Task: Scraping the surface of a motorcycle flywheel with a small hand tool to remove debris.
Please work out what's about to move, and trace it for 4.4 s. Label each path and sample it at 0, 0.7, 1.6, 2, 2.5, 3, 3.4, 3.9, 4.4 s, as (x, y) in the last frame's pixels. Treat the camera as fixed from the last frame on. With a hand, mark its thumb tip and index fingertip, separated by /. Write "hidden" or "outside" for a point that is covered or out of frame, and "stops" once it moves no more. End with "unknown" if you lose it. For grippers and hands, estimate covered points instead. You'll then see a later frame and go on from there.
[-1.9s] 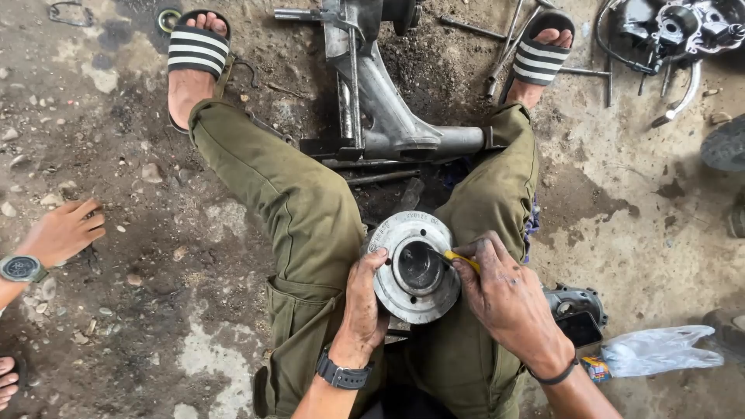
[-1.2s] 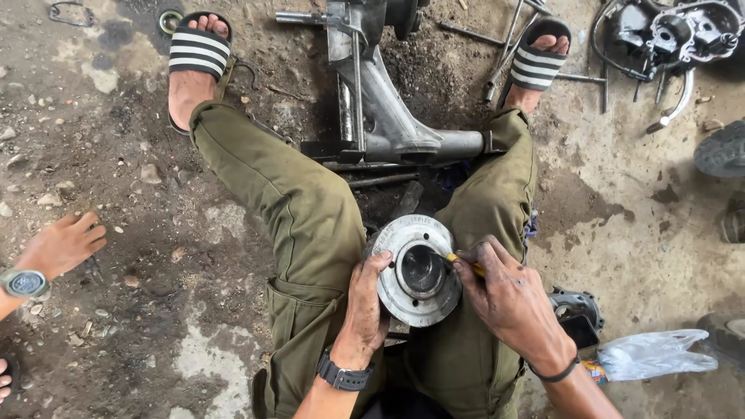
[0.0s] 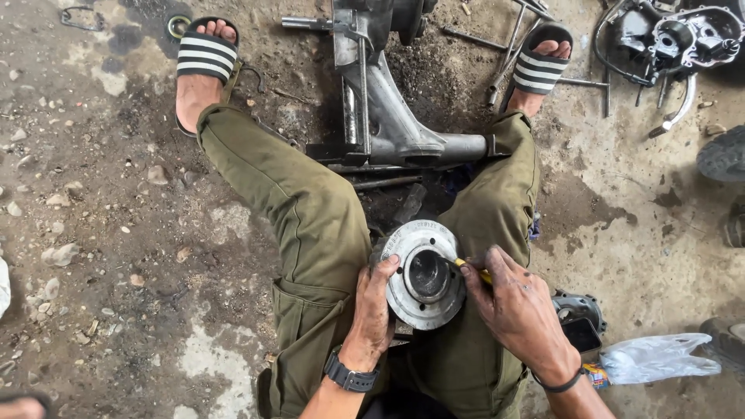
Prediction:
yellow utility knife: (474, 270) (457, 282) (464, 286) (463, 281) (461, 274) (482, 257) (484, 258) (479, 243) (479, 234)
left hand: (395, 255)/(400, 236) (399, 270)/(403, 256) (401, 263)/(398, 248) (397, 254)/(392, 246) (395, 244)/(392, 237) (391, 241)/(386, 238) (391, 239)/(385, 242) (389, 239)/(393, 242) (388, 234)/(399, 233)
right hand: (467, 273)/(483, 272) (453, 291)/(456, 261) (456, 289)/(457, 269) (458, 286)/(462, 270) (457, 279)/(462, 266) (456, 266)/(446, 246) (458, 266)/(451, 253) (454, 256)/(437, 244) (456, 250)/(437, 245)

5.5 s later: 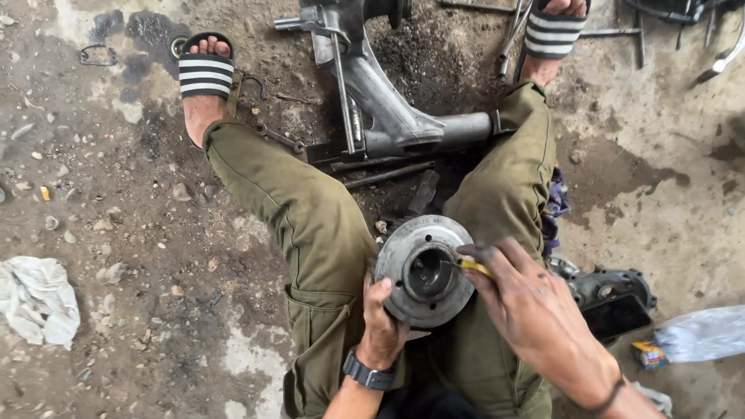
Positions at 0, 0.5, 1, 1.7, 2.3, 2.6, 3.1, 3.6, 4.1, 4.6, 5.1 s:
round finned metal flywheel: (426, 270) (425, 270) (436, 271) (423, 272) (425, 280) (407, 281) (408, 283) (409, 276) (415, 273) (425, 253) (415, 284)
yellow utility knife: (475, 267) (463, 270) (470, 292) (470, 301) (461, 317) (461, 312) (463, 312) (466, 306) (479, 313) (535, 321) (421, 369)
left hand: (406, 297)/(389, 286) (400, 307)/(386, 264) (422, 305)/(407, 236) (399, 305)/(391, 251) (410, 326)/(384, 274) (382, 320)/(365, 285) (388, 326)/(364, 289) (391, 316)/(370, 280) (400, 312)/(376, 275) (445, 296)/(419, 243) (400, 325)/(394, 242)
right hand: (468, 278)/(463, 252) (464, 287)/(470, 273) (456, 291)/(464, 289) (469, 317)/(467, 290) (463, 333)/(463, 308) (460, 323)/(464, 300) (463, 323)/(463, 301) (461, 314)/(466, 292) (465, 310)/(473, 304) (528, 317)/(533, 304) (429, 370)/(408, 302)

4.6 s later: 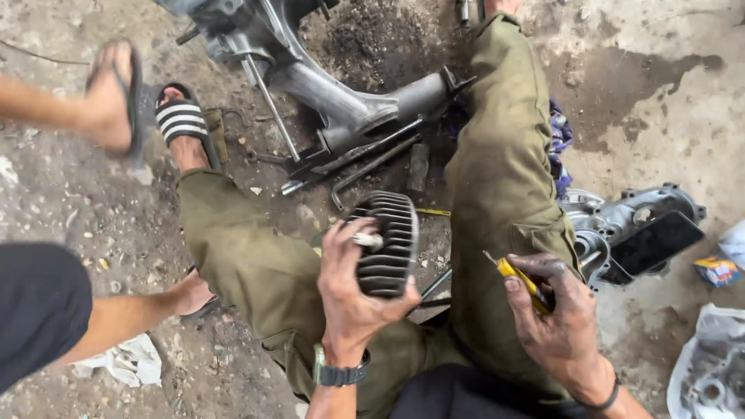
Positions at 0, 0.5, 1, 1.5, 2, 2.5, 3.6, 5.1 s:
round finned metal flywheel: (384, 243) (368, 276) (381, 284) (369, 286) (365, 283) (364, 280) (366, 281) (367, 288)
yellow utility knife: (521, 282) (415, 352) (449, 337) (432, 306) (419, 288) (411, 292) (407, 289) (410, 333)
left hand: (413, 280)/(375, 235) (351, 319)/(347, 241) (354, 323)/(356, 247) (359, 334)/(353, 249) (376, 330)/(342, 274) (372, 323)/(348, 265) (361, 321)/(339, 260) (333, 326)/(329, 284)
right hand: (513, 280)/(517, 265) (430, 352)/(386, 292) (426, 333)/(398, 294) (425, 325)/(434, 298) (412, 297)/(432, 291) (404, 301)/(414, 276) (398, 295)/(414, 281) (403, 341)/(367, 285)

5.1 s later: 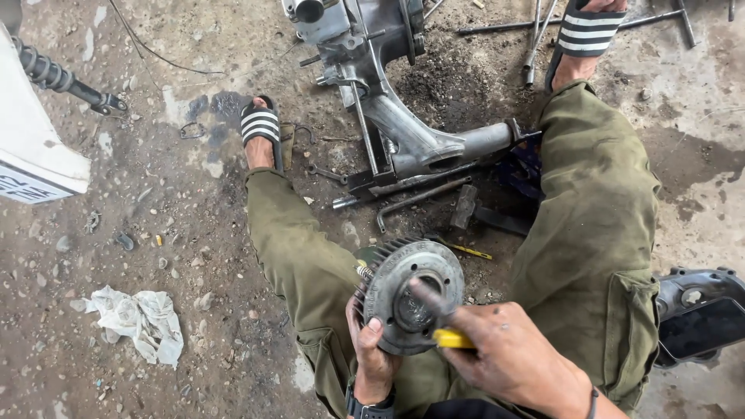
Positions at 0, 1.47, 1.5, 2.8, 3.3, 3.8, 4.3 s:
round finned metal flywheel: (411, 294) (450, 277) (451, 274) (421, 283) (450, 291) (470, 298) (457, 287)
yellow utility knife: (453, 339) (523, 283) (525, 287) (503, 303) (523, 292) (547, 261) hidden
left hand: (376, 323)/(375, 285) (375, 305)/(410, 268) (375, 304)/(407, 266) (412, 299)/(378, 245) (450, 324)/(397, 260) (440, 359)/(409, 267) (455, 334)/(378, 281)
right hand: (443, 347)/(419, 286) (492, 309)/(501, 259) (489, 311)/(512, 257) (456, 323)/(472, 267) (487, 311)/(500, 262) (534, 294)/(512, 272) (508, 270)/(485, 268)

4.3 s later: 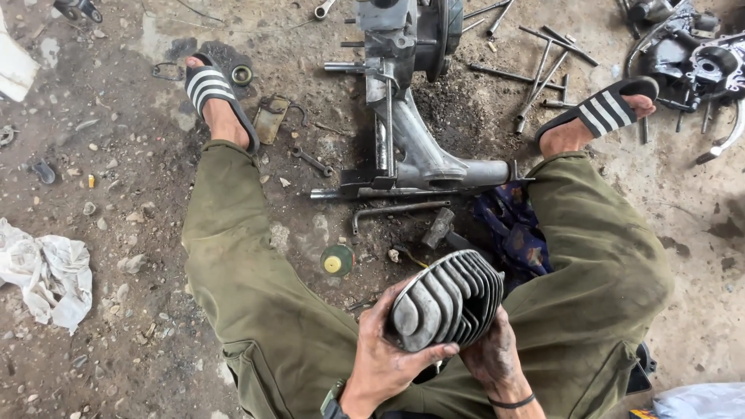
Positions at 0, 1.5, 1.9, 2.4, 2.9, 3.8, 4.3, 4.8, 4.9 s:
round finned metal flywheel: (447, 305) (434, 320) (419, 299) (426, 322) (411, 301) (439, 325) (438, 322) stops
yellow utility knife: hidden hidden (484, 320) (491, 313) (465, 323) (471, 318) (452, 309) (457, 299) (458, 299)
left hand: (452, 351)/(394, 284) (382, 290)/(416, 262) (377, 281)/(380, 249) (443, 298)/(426, 246) (344, 290)/(384, 262) (402, 302)/(426, 300) (412, 296)/(432, 277) (416, 293)/(436, 272) (418, 293)/(439, 272)
right hand: (485, 298)/(463, 291) (474, 288)/(461, 310) (447, 317)/(464, 263) (457, 315)/(450, 273) (453, 294)/(443, 297) (461, 320)/(459, 305) (451, 316)/(451, 307) (456, 306)/(460, 301) (456, 304)/(464, 304)

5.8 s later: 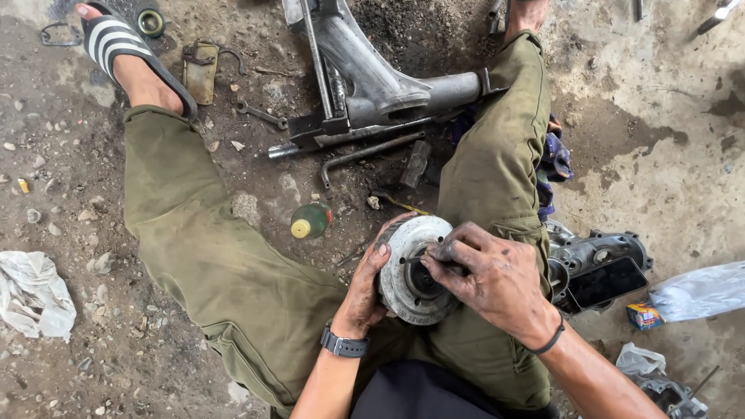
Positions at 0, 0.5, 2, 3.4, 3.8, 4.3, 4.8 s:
yellow utility knife: (431, 253) (435, 248) (433, 258) (433, 257) (442, 261) (435, 255) (445, 259)
left hand: (390, 228)/(396, 208) (393, 230)/(397, 208) (392, 233)/(401, 218) (395, 231)/(406, 222) (393, 231)/(403, 221) (396, 227)/(410, 221) (397, 225)/(412, 222)

